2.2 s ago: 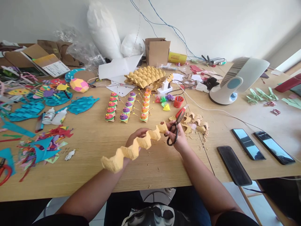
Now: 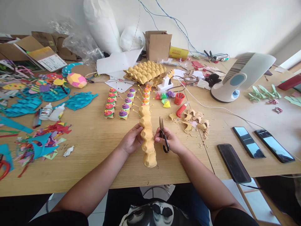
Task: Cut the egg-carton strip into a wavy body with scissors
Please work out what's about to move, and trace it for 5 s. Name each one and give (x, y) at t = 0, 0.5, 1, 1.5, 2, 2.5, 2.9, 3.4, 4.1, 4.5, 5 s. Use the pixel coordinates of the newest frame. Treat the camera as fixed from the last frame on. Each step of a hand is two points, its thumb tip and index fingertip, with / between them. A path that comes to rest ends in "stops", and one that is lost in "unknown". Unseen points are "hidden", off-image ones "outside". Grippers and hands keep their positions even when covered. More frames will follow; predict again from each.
yellow egg-carton strip: (147, 136) (147, 136) (145, 133) (155, 123) (151, 121) (150, 120) (144, 118) (162, 129) (201, 157) (210, 165) (210, 168)
black-handled scissors: (163, 135) (164, 135) (160, 139) (169, 129) (165, 136) (173, 127) (171, 127) (169, 140) (210, 172) (218, 181) (219, 185)
left hand: (144, 127)/(146, 124) (143, 127)/(145, 123) (140, 124)/(141, 122) (144, 131)/(148, 118) (152, 139)/(152, 126) (151, 137)/(150, 124) (144, 131)/(143, 118) (161, 149)/(158, 130) (176, 141)/(170, 127) (170, 132)/(166, 121) (135, 153)/(128, 141)
right hand: (155, 141)/(157, 133) (155, 139)/(157, 133) (153, 146)/(155, 139) (159, 137)/(163, 131) (156, 139)/(160, 134) (164, 127)/(169, 123) (165, 125)/(166, 124) (158, 140)/(164, 133) (201, 166)/(199, 155) (211, 174)/(207, 161) (210, 177)/(205, 163)

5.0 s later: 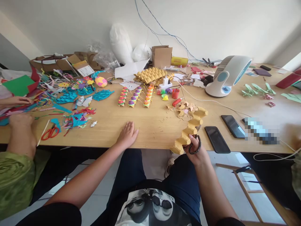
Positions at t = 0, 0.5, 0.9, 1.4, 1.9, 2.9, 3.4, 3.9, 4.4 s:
yellow egg-carton strip: (190, 131) (195, 135) (203, 139) (197, 141) (205, 143) (196, 138) (182, 130) (152, 126) (152, 128)
black-handled scissors: (195, 141) (201, 149) (212, 152) (212, 154) (222, 158) (214, 151) (195, 139) (167, 125) (167, 122)
left hand: (138, 130)/(134, 122) (177, 124)/(172, 115) (154, 154)/(164, 145) (174, 129)/(179, 123) (175, 126)/(168, 117) (181, 133)/(180, 123) (181, 130)/(180, 123) (155, 124)/(153, 118) (153, 119)/(147, 119)
right hand: (188, 135)/(187, 130) (194, 139)/(193, 130) (203, 142)/(201, 133) (199, 144)/(195, 136) (208, 147)/(204, 136) (200, 141)/(196, 133) (183, 136)/(184, 132) (161, 124)/(163, 125) (169, 123)/(173, 123)

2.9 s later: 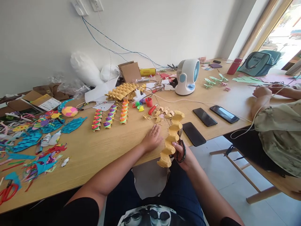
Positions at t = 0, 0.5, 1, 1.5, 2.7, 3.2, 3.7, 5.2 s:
yellow egg-carton strip: (171, 139) (159, 136) (131, 140) (133, 142) stops
black-handled scissors: (180, 148) (164, 143) (139, 137) (144, 132) (142, 132) (142, 132) (142, 132) (156, 103)
left hand: (162, 137)/(160, 128) (157, 136)/(156, 129) (133, 138)/(130, 133) (130, 133)/(125, 135) (129, 131)/(129, 134) stops
right hand: (172, 142)/(170, 134) (157, 141)/(161, 137) (137, 136)/(141, 136) (149, 132)/(152, 130) (131, 115)/(132, 114) (132, 114)/(133, 114) (158, 112)/(159, 112) (159, 101)/(158, 101)

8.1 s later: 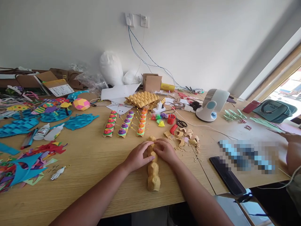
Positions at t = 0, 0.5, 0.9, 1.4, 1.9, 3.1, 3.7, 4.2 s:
right hand: (154, 149)/(153, 143) (154, 150)/(153, 144) (154, 150)/(153, 144) (155, 150)/(153, 144) (154, 150)/(152, 143) (153, 150)/(152, 143) (155, 147)/(154, 142) (161, 143)/(157, 139)

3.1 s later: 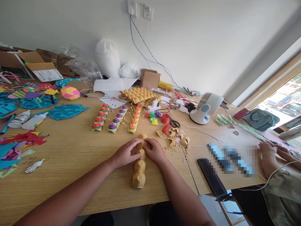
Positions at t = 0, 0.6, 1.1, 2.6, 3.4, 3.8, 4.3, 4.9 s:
yellow egg-carton strip: (140, 161) (141, 159) (141, 157) (157, 142) (162, 141) (145, 148) (143, 155) (142, 157)
left hand: (141, 153)/(144, 141) (141, 152)/(143, 139) (140, 151)/(141, 141) (135, 145)/(138, 135) (136, 146)/(140, 137) (139, 149)/(140, 137) (141, 152)/(143, 142) (141, 153)/(144, 145)
right hand: (143, 147)/(143, 141) (145, 144)/(145, 139) (152, 141)/(148, 137) (157, 136)/(153, 137) (161, 135)/(156, 135) (145, 146)/(147, 139) (145, 145)/(144, 142) (146, 144)/(145, 146)

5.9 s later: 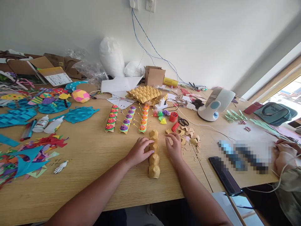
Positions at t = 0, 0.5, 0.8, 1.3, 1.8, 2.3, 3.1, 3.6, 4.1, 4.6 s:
small green clay packet: (160, 114) (160, 114) (160, 114) (160, 112) (166, 129) (166, 126) (160, 114) stops
small purple clay packet: (166, 113) (166, 113) (166, 113) (166, 113) (166, 113) (166, 113) (165, 112) (164, 112) (167, 107) (166, 108)
right hand: (167, 138)/(165, 137) (167, 124)/(167, 121) (159, 118)/(161, 113) (159, 113)/(160, 111) (167, 129)/(166, 128) (167, 127)/(166, 128) (163, 112)/(163, 113) (168, 112)/(165, 110) (169, 108)/(167, 104) (169, 109)/(166, 107)

